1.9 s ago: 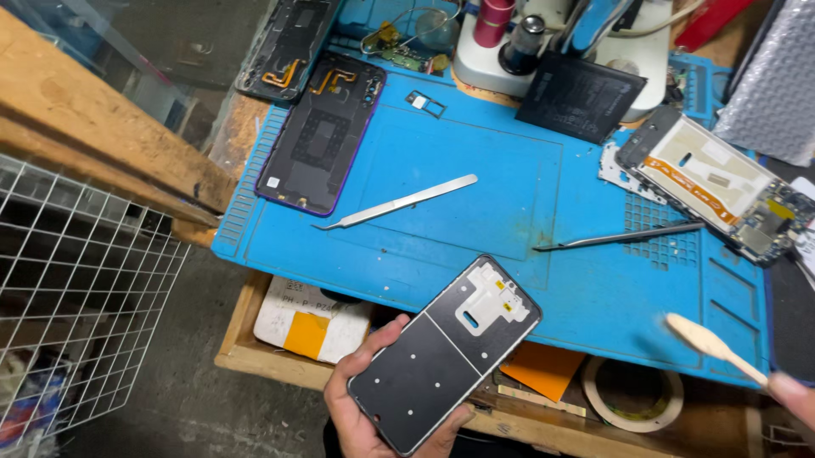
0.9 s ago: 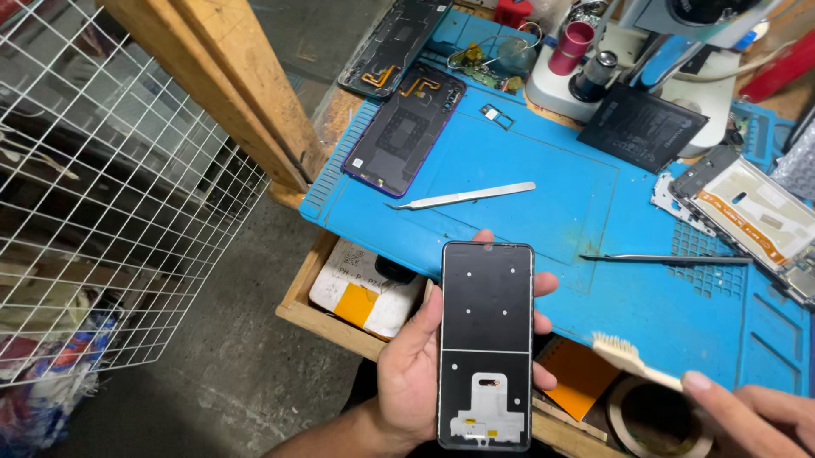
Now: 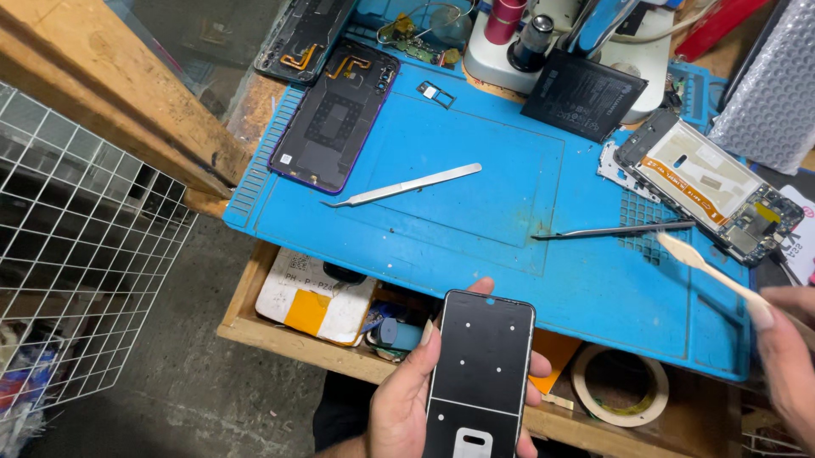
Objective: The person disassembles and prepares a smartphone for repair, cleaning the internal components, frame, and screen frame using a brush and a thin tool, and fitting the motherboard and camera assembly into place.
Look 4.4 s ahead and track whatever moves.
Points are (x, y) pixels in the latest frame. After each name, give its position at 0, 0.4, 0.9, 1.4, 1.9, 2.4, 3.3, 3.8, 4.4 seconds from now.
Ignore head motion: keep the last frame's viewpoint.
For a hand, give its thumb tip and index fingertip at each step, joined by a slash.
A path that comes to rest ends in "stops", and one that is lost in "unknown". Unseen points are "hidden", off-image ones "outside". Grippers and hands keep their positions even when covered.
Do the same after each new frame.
black phone screen frame: (479, 394) (507, 391) (581, 289) (562, 271) (519, 249) (499, 248) (493, 253) stops
cream toothbrush: (726, 280) (749, 308) (707, 272) stops
thin metal utility knife: (615, 230) (615, 230) (727, 165) (562, 216) (595, 212) (635, 207) (634, 214) stops
left hand: (433, 326)/(488, 284) (456, 378)/(478, 266) (576, 370)/(527, 214) (505, 315)/(515, 156) (489, 311)/(475, 152) (481, 304)/(473, 155) (483, 303)/(470, 160) stops
right hand: (770, 323)/(769, 318) (748, 303)/(766, 279) (737, 190)/(736, 186) (584, 227)/(574, 199) (517, 225)/(519, 205) (504, 240)/(505, 215) stops

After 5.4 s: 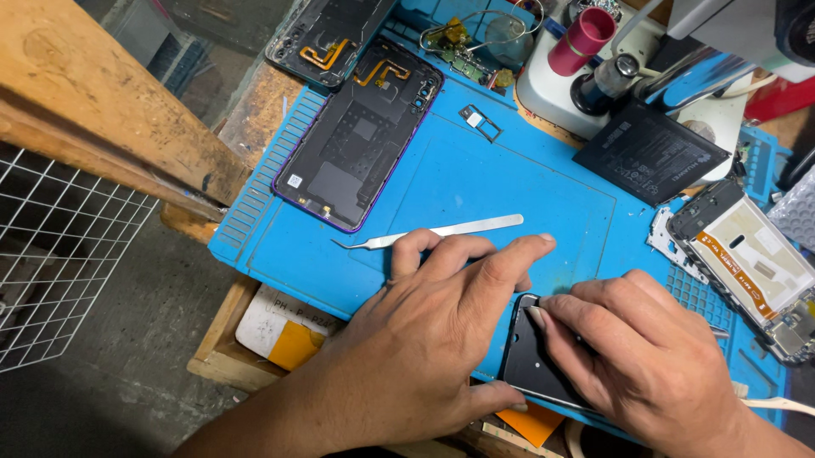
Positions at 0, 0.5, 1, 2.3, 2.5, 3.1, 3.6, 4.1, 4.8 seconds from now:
thin metal utility knife: (719, 333) (720, 338) (722, 334) (729, 333) (729, 336) (735, 340) (740, 344) (737, 340) (729, 340)

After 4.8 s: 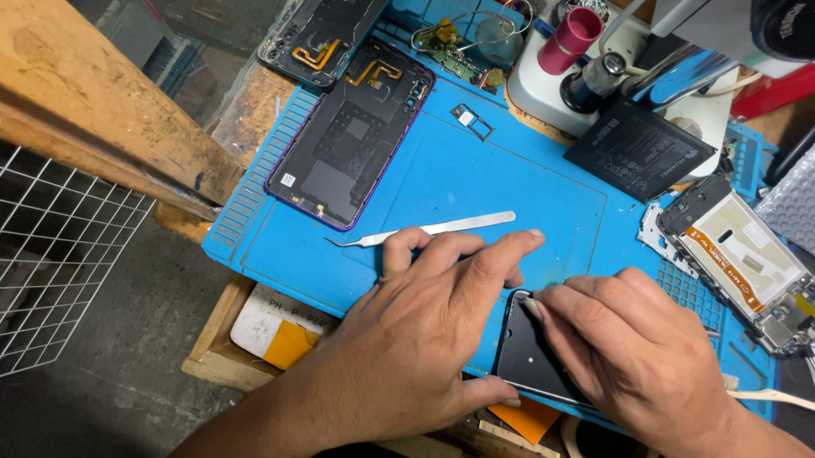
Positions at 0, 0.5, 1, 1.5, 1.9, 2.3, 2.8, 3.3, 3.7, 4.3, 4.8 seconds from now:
black phone screen frame: (545, 356) (592, 366) (589, 369) (599, 416) (597, 413) (591, 409) (591, 407) (594, 410) (567, 347) (587, 357) (587, 357)
cream toothbrush: (772, 396) (772, 396) (752, 392) (809, 350) (679, 324) (626, 344) (635, 346) (778, 334) outside outside outside
thin metal utility knife: (712, 332) (616, 261) (662, 292) stops
opened phone with motherboard: (742, 257) (742, 257) (742, 257) (742, 257) (742, 257) (742, 257) (742, 257) (742, 257) (742, 257) (742, 257) outside
left hand: (511, 404)/(534, 239) (514, 415)/(538, 245) outside/(660, 352) outside/(676, 432) outside/(662, 411) outside/(656, 411) outside/(660, 417) outside/(648, 403) outside/(678, 339) outside outside
right hand: (543, 323)/(546, 293) (613, 278)/(618, 260) (759, 416)/(765, 383) (788, 361)/(789, 347) (695, 322)/(689, 306) (616, 340)/(650, 318) (625, 328)/(660, 312) (775, 317)/(771, 315) outside outside (750, 358)/outside

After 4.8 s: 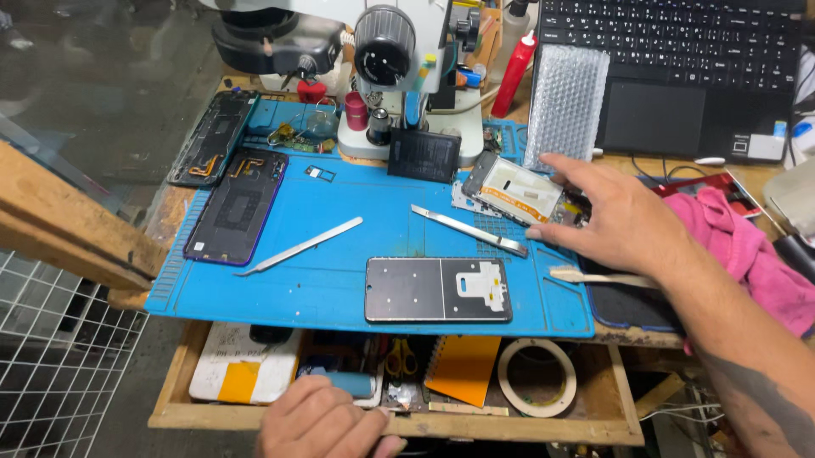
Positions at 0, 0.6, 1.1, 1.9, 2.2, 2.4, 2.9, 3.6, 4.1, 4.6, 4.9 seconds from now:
curved silver tweezers: (303, 246) (303, 246) (303, 246) (303, 246) (303, 246) (303, 246) (303, 246) (317, 218) (382, 178) (425, 163) (419, 193)
opened phone with motherboard: (525, 195) (579, 156) (486, 171) (390, 179) (314, 218) (233, 254) (226, 251) (233, 202) (262, 223) (296, 220) (300, 210)
pink cloth: (745, 254) (745, 254) (745, 254) (745, 254) (745, 254) (745, 254) (783, 136) hidden hidden hidden hidden
left hand: (408, 429)/(382, 413) (374, 284)/(329, 196) (443, 263)/(413, 178) (375, 223)/(348, 136) (312, 252)/(255, 163) (243, 310)/(223, 233) (230, 334)/(225, 278) (246, 251)/(79, 193) (277, 274)/(157, 210) (306, 262)/(261, 177) (327, 252)/(289, 164)
right hand: (535, 236)/(548, 155) (604, 218)/(634, 127) (520, 237)/(533, 158) (595, 185)/(615, 105) (697, 222)/(714, 188) (728, 227)/(755, 189) (728, 227)/(749, 192) (343, 241)/(333, 215) (418, 179)/(397, 160) (430, 179)/(431, 158) (434, 203)/(423, 187)

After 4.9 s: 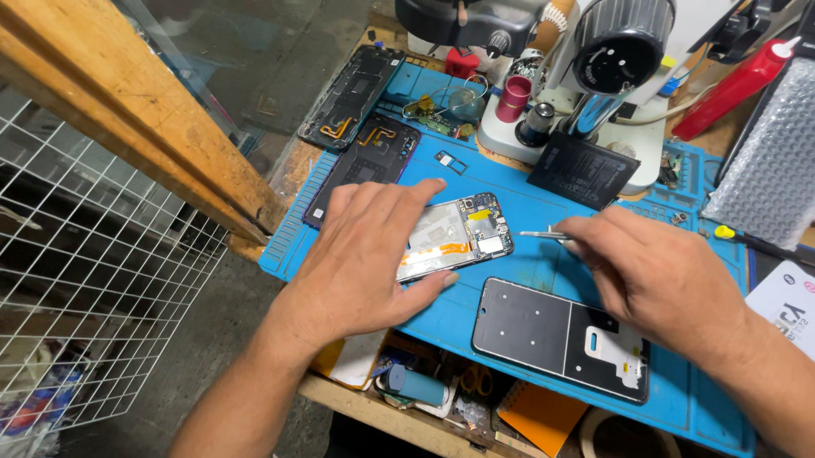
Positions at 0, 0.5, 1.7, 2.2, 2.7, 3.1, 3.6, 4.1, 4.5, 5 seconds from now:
curved silver tweezers: (558, 235) (538, 256) (535, 255) (533, 255) (531, 257) (533, 261) (610, 212) (584, 244) (551, 269) (548, 272)
opened phone with motherboard: (439, 238) (458, 235) (452, 232) (452, 233) (453, 233) (457, 230) (456, 229) (448, 230) stops
left hand: (448, 284)/(439, 182) (451, 270)/(467, 184) (446, 268)/(454, 197) (447, 269)/(453, 201) (446, 270)/(454, 199) (447, 270)/(468, 220) (447, 268)/(477, 247) (451, 265)/(462, 240) stops
right hand: (576, 255)/(568, 233) (555, 273)/(542, 241) (540, 271)/(544, 250) (537, 272)/(541, 250) (537, 272)/(537, 251) (536, 276)/(538, 252) (622, 211)/(624, 199) (572, 253)/(582, 233) (548, 281)/(561, 264) (552, 283)/(560, 265)

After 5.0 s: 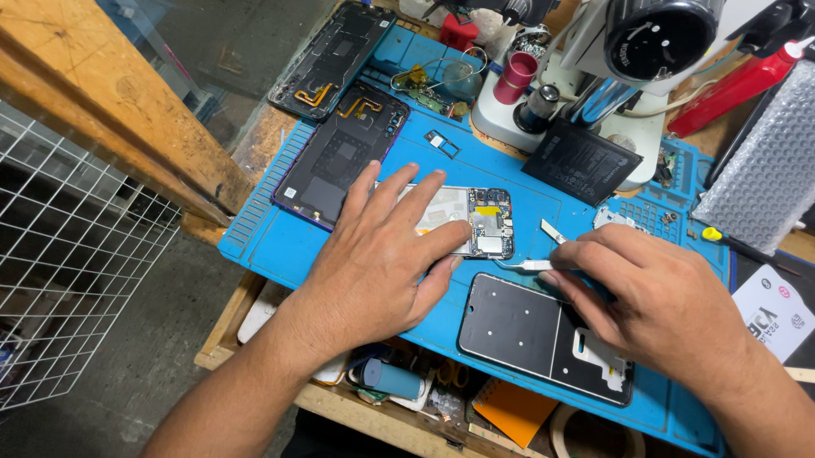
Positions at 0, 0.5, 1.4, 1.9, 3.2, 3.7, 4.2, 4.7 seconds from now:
black phone screen frame: (546, 338) (546, 338) (658, 250) (645, 246) (533, 330) stops
curved silver tweezers: (541, 266) (545, 265) hidden hidden (592, 232) (533, 258) (531, 255) (523, 255)
opened phone with motherboard: (446, 220) (450, 220) (477, 225) (477, 225) (443, 214) (451, 207) stops
left hand: (453, 262)/(463, 232) (457, 261)/(466, 231) (496, 285)/(471, 173) (668, 375)/(604, 172) (448, 261)/(458, 145) (447, 254)/(463, 167) stops
right hand: (554, 284)/(565, 265) (558, 283)/(568, 261) (753, 222)/(622, 200) (725, 233)/(616, 204) (602, 247)/(594, 228) (558, 279)/(549, 252) (548, 278)/(543, 252) (541, 277)/(539, 251)

